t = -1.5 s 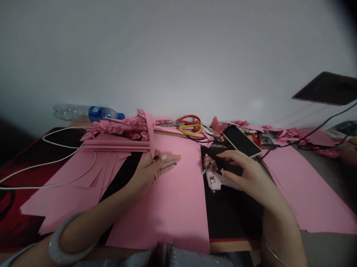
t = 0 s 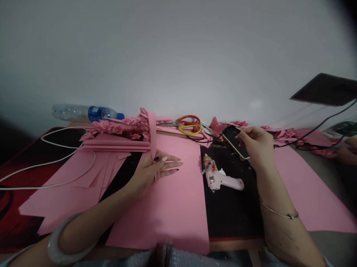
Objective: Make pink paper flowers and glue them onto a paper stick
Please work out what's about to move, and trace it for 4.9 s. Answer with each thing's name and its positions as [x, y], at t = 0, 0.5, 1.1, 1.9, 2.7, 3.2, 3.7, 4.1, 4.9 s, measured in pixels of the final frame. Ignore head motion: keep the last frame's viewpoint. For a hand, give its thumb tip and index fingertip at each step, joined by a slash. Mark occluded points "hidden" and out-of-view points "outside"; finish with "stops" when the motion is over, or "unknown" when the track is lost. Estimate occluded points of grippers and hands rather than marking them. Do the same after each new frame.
pink hot glue gun: [215, 177] [215, 177] [215, 176] [237, 139] [202, 168] [200, 172] [203, 171] [199, 172] [190, 177]
pink paper stick with flowers: [152, 135] [151, 136] [153, 136] [167, 137] [182, 144] [172, 140] [171, 142] [166, 147] [164, 148]
left hand: [169, 157]/[164, 160] [170, 157]/[165, 159] [172, 158]/[162, 163] [164, 155]/[162, 161] [169, 164]/[168, 170] [171, 161]/[169, 170] [176, 164]/[174, 164] [182, 169]/[179, 175] [185, 179]/[184, 177]
right hand: [238, 131]/[240, 133] [234, 138]/[232, 143] [232, 180]/[221, 164] [222, 152]/[222, 144] [198, 174]/[199, 175] [195, 177]/[197, 176] [197, 176]/[199, 176] [195, 178]/[196, 177] [190, 183]/[192, 180]

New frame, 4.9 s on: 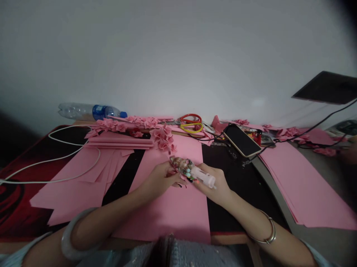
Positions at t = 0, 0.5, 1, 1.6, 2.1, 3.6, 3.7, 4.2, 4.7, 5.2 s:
pink hot glue gun: [192, 171] [193, 172] [193, 171] [193, 171] [193, 170] [219, 159] [221, 159] [220, 158] [223, 161] [223, 161]
pink paper stick with flowers: [167, 145] [167, 146] [166, 146] [166, 146] [166, 145] [164, 141] [164, 141] [163, 140] [167, 144] [178, 140]
left hand: [187, 175]/[186, 173] [186, 175]/[184, 172] [186, 175]/[184, 173] [187, 175]/[184, 173] [185, 175]/[182, 172] [179, 163]/[179, 155] [179, 163]/[179, 155] [179, 160]/[179, 156] [182, 164]/[183, 168] [165, 149]/[168, 148]
right hand: [191, 179]/[193, 176] [192, 178]/[194, 177] [192, 178]/[196, 178] [192, 177]/[197, 178] [192, 176]/[197, 178] [226, 166]/[220, 158] [229, 167]/[223, 159] [228, 164]/[227, 151] [183, 180]/[184, 190] [188, 170]/[187, 185]

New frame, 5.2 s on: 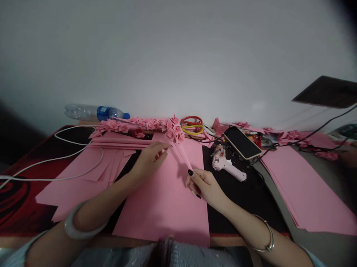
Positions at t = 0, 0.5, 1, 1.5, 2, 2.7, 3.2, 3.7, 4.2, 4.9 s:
pink paper stick with flowers: [178, 141] [178, 140] [177, 140] [180, 138] [182, 137] [178, 139] [174, 140] [173, 142] stops
small pink paper flower: [140, 135] [140, 135] [142, 136] [149, 136] [168, 148] [175, 153] [175, 153] [175, 153] [176, 156] [174, 153]
left hand: [166, 150]/[170, 149] [139, 133]/[143, 135] [140, 133]/[142, 137] [148, 135]/[150, 137] [164, 150]/[165, 151] [171, 156]/[168, 153] [173, 157]/[169, 157] [173, 156]/[167, 158] [172, 160]/[168, 163] [170, 158]/[165, 160]

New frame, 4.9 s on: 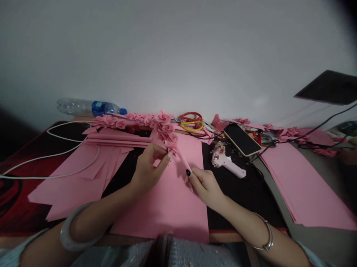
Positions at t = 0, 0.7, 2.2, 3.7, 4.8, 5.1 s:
left hand: [169, 155]/[164, 157] [171, 155]/[166, 159] [176, 153]/[171, 149] [175, 153]/[174, 150] stops
right hand: [188, 173]/[187, 186] [189, 172]/[190, 185] [186, 174]/[176, 177] [187, 173]/[176, 178] [183, 168]/[180, 176] [183, 168]/[181, 177]

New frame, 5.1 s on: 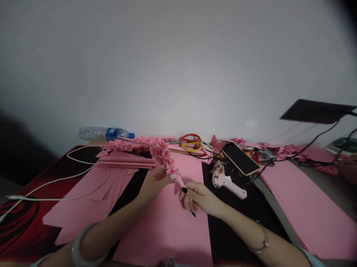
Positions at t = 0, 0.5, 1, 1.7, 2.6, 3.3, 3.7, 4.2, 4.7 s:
pink paper stick with flowers: [166, 161] [168, 160] [168, 160] [167, 161] [165, 164] [171, 158] [176, 168] [183, 180] [182, 192]
small pink paper flower: [172, 171] [173, 171] [173, 171] [171, 172] [169, 169] [176, 166] [189, 171] [198, 176] [193, 182]
left hand: [178, 174]/[175, 173] [174, 170]/[174, 170] [173, 168]/[174, 172] [173, 168]/[176, 168] [174, 172]/[177, 172] [159, 159]/[170, 162] [152, 154]/[164, 156] [173, 176]/[181, 181] [179, 198]/[187, 193]
right hand: [184, 188]/[182, 198] [185, 187]/[183, 197] [185, 187]/[183, 197] [182, 189]/[183, 200] [183, 188]/[183, 200] [190, 180]/[187, 190] [207, 168]/[209, 182] [212, 162]/[214, 174] [206, 163]/[205, 173]

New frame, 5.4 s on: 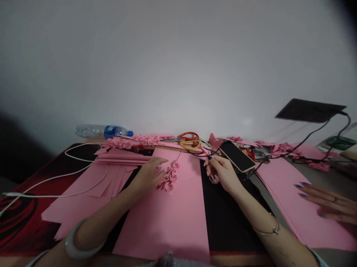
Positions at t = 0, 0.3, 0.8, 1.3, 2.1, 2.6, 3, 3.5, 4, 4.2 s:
pink paper stick with flowers: [170, 177] [170, 177] [170, 177] [172, 176] [149, 148] [139, 146] stops
pair of rolled pink paper sticks: [123, 162] [123, 162] [129, 156] [139, 149] [140, 151] [142, 153] [162, 157] [206, 168] [201, 168] [198, 165]
right hand: [208, 157]/[206, 165] [208, 156]/[207, 165] [198, 166]/[195, 169] [181, 160]/[173, 160] [167, 154]/[166, 152] [153, 152]/[149, 143] [157, 179]/[150, 181] [189, 170]/[187, 168] [187, 180]/[185, 170] [189, 172]/[189, 171]

